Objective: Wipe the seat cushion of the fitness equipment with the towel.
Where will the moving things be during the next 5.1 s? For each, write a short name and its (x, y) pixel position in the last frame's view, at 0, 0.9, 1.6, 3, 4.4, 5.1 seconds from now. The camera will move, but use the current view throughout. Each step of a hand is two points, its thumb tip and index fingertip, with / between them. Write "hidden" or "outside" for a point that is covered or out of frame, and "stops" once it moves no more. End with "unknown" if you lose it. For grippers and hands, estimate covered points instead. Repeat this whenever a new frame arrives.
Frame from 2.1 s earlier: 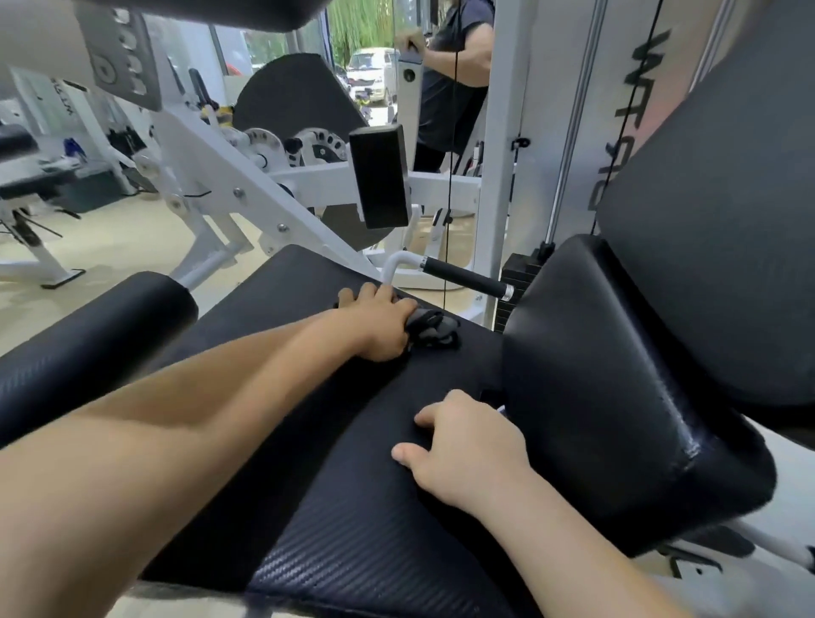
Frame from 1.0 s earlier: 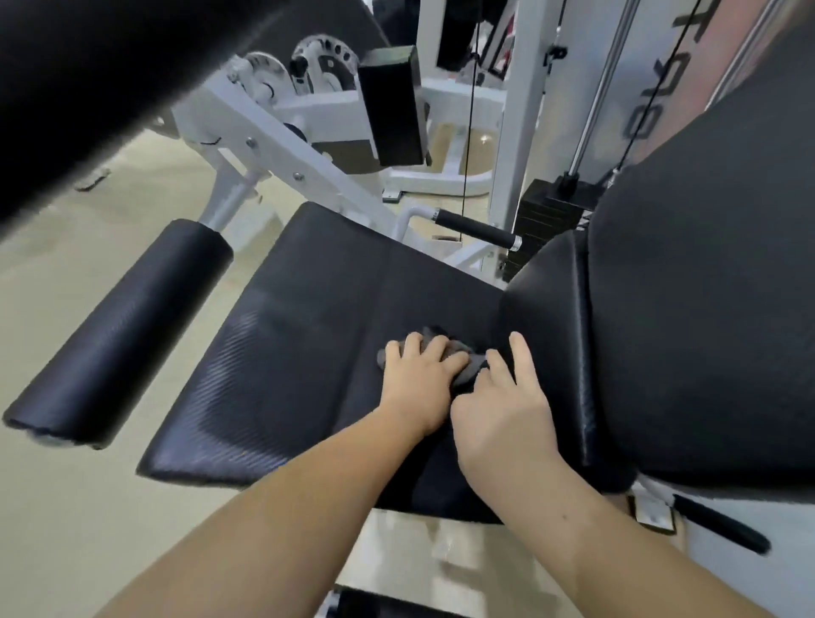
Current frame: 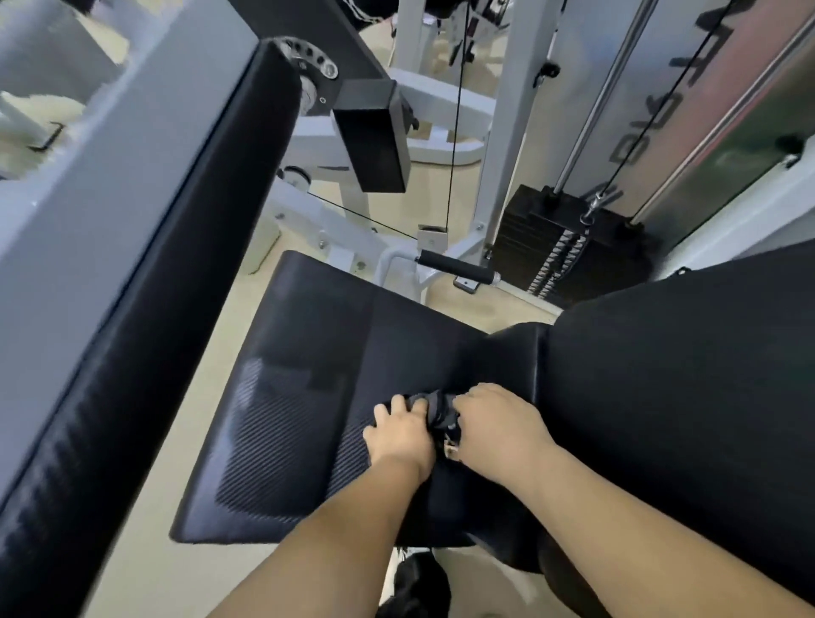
dark gray towel: (430, 412) (424, 318) (368, 261) (410, 278) (401, 495) (383, 533)
left hand: (420, 436)/(419, 402) (420, 326)/(415, 305) (384, 270)/(370, 265) (394, 286)/(404, 271) (382, 525)/(394, 484) (355, 570)/(367, 560)
right hand: (458, 427)/(457, 414) (469, 334)/(467, 332) (416, 343)/(417, 304) (476, 323)/(478, 324) (448, 579)/(437, 572) (434, 604)/outside

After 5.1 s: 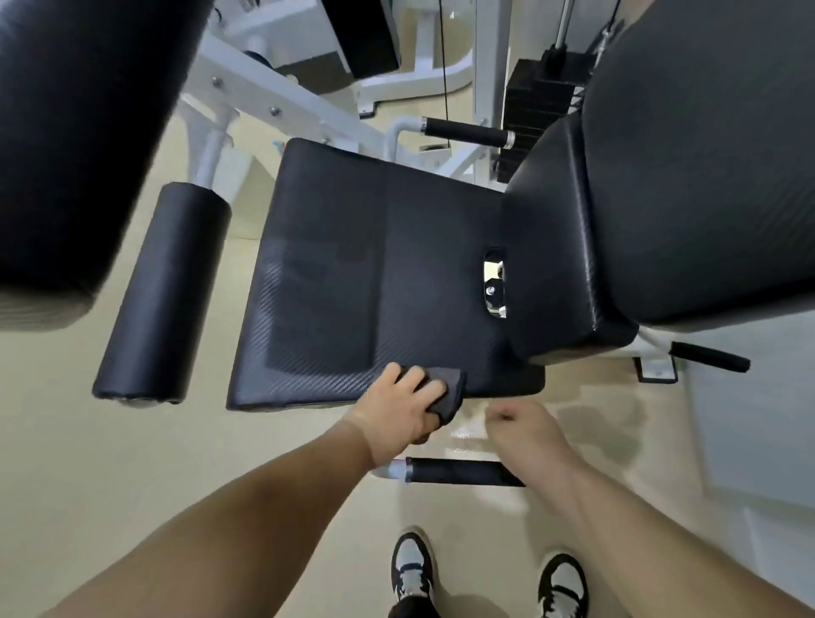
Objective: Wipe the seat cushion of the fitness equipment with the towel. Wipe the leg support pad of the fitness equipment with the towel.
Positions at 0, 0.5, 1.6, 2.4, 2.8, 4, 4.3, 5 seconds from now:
dark gray towel: (436, 391) (282, 428) outside (71, 268) (234, 352) (244, 237) (268, 180) (270, 206)
left hand: (413, 429)/(424, 421) (266, 457)/(266, 423) outside (69, 298)/(56, 283) (213, 399)/(251, 368) (234, 264)/(261, 241) (260, 181)/(282, 163) (265, 191)/(283, 175)
right hand: (504, 427)/(505, 435) (374, 460)/(365, 487) (61, 560)/(42, 552) (177, 393)/(176, 391) (251, 396)/(253, 404) (220, 287)/(232, 294) (221, 247)/(257, 230) (213, 274)/(241, 258)

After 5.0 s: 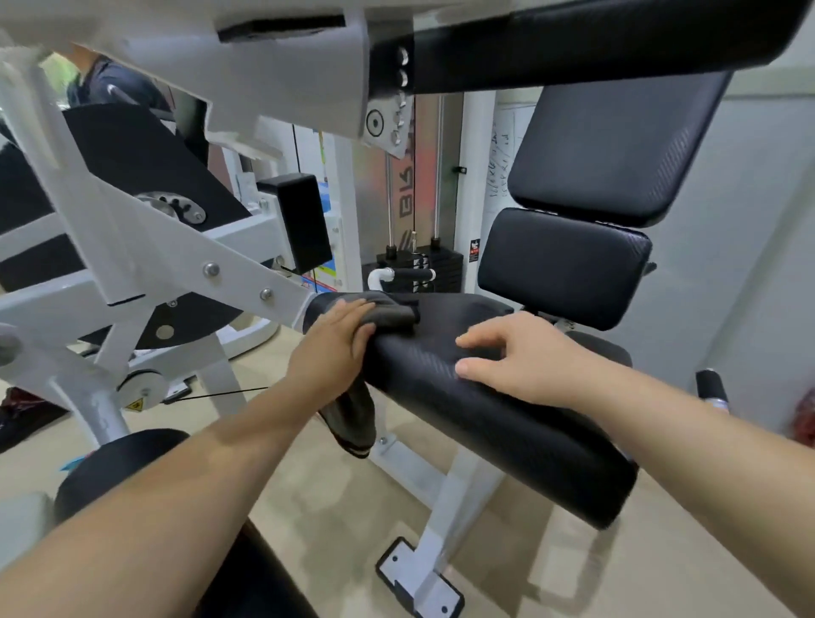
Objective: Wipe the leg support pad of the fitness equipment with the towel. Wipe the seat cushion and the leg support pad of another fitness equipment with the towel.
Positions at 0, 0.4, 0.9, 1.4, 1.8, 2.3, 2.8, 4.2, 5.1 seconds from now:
dark gray towel: (363, 350) (413, 394) (582, 596) (500, 375) (658, 486) hidden hidden hidden hidden
left hand: (368, 324)/(373, 305) (413, 377)/(387, 355) (499, 462)/(519, 471) (538, 350)/(527, 356) (720, 494)/(724, 534) unknown
right hand: (454, 365)/(453, 343) (537, 395)/(537, 400) (550, 400)/(541, 400) (602, 386)/(575, 384) (766, 439)/(728, 415) unknown

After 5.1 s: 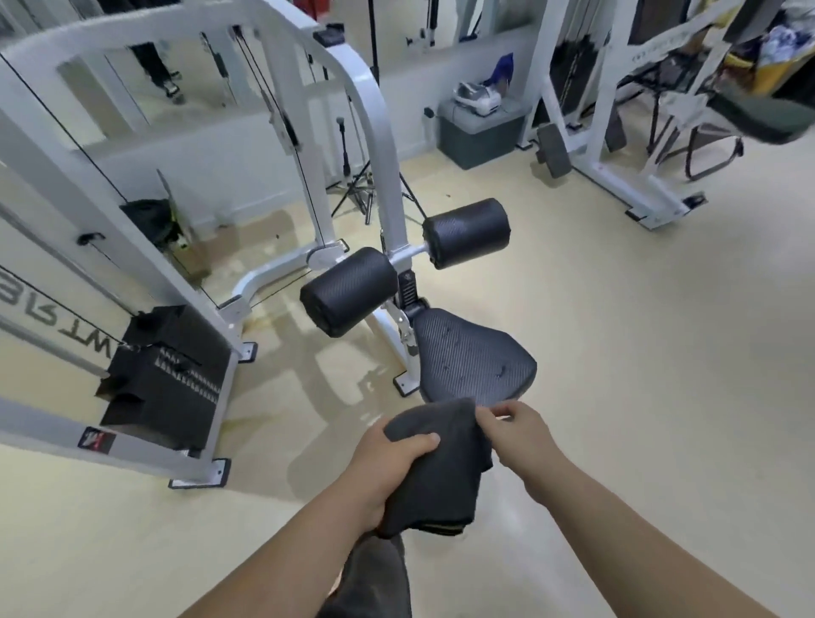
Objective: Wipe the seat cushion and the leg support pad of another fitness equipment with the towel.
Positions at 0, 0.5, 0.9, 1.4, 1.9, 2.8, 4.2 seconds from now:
dark gray towel: (437, 465) (447, 309) (464, 340) (456, 322) (440, 324) (471, 308) (459, 369)
left hand: (443, 436)/(430, 417) (459, 335)/(458, 323) (484, 358)/(475, 335) (472, 327)/(453, 318) (458, 332)/(443, 320) (483, 312)/(468, 301) (475, 385)/(459, 366)
right hand: (476, 404)/(480, 414) (499, 324)/(511, 321) (490, 320)/(495, 320) (488, 327)/(485, 329) (487, 331)/(486, 334) (529, 324)/(531, 343) (478, 335)/(485, 317)

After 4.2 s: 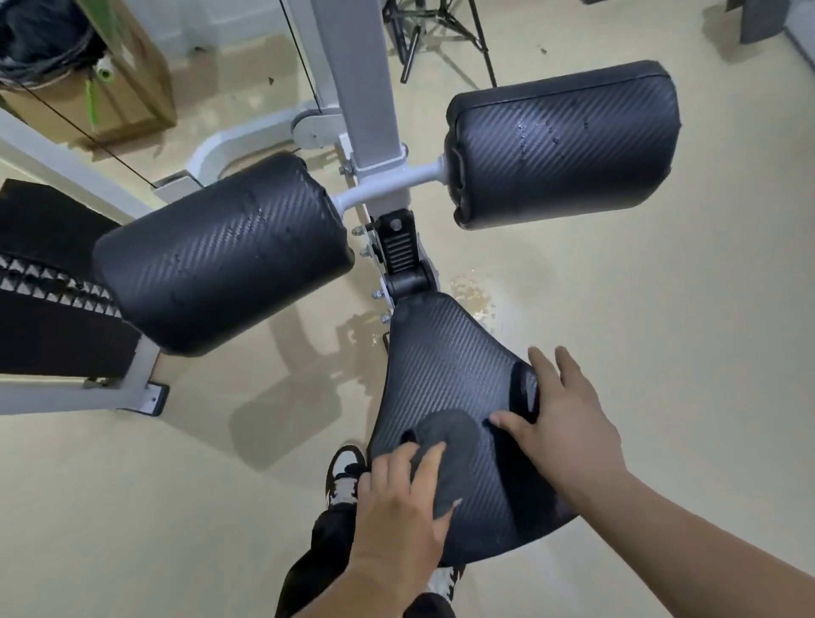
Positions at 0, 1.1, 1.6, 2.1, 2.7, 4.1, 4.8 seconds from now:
dark gray towel: (437, 459) (391, 545) (378, 441) (469, 304) (575, 455) outside (260, 153)
left hand: (455, 509)/(437, 453) (389, 523)/(363, 527) (410, 471)/(381, 452) (496, 316)/(475, 301) (601, 517)/(613, 483) outside (266, 209)/(279, 126)
right hand: (492, 411)/(523, 363) (453, 391)/(481, 317) (459, 393)/(486, 320) (539, 372)/(539, 389) (640, 423)/(642, 454) (246, 159)/(246, 169) (306, 216)/(270, 169)

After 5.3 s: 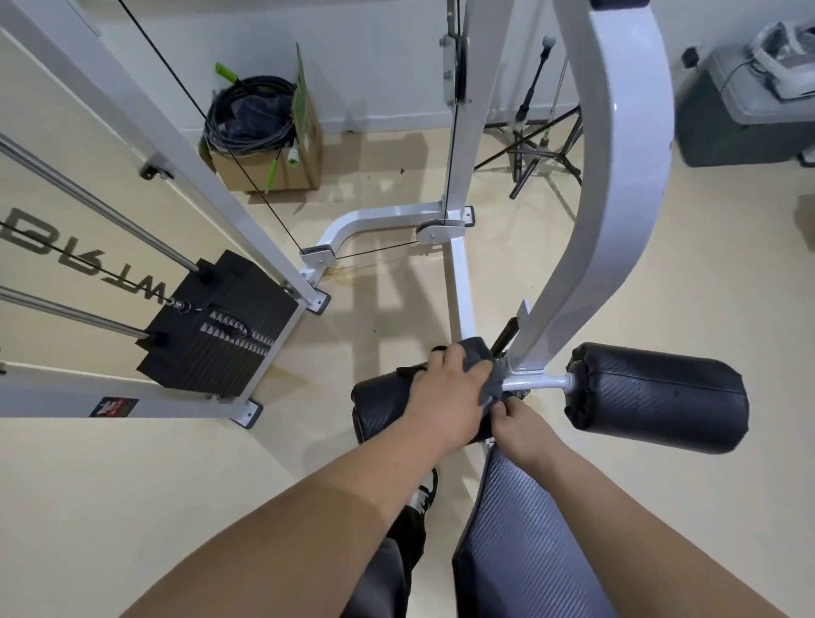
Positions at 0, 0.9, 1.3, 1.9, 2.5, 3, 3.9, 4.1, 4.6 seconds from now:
dark gray towel: (469, 375) (461, 374) (402, 395) (388, 397) (386, 381) (395, 382) (386, 382) (466, 365) (399, 385)
left hand: (483, 395)/(482, 358) (472, 405)/(479, 360) (399, 443)/(411, 399) (393, 432)/(391, 395) (398, 394)/(388, 368) (402, 410)/(404, 375) (402, 390)/(395, 369) (481, 379)/(475, 352) (420, 395)/(407, 374)
right hand: (495, 397)/(491, 417) (494, 403)/(489, 417) (506, 435)/(482, 408) (492, 420)/(476, 384) (492, 434)/(481, 400) (487, 416)/(484, 420) (476, 393)/(483, 393) (478, 407)/(482, 402) (480, 405)/(485, 379)

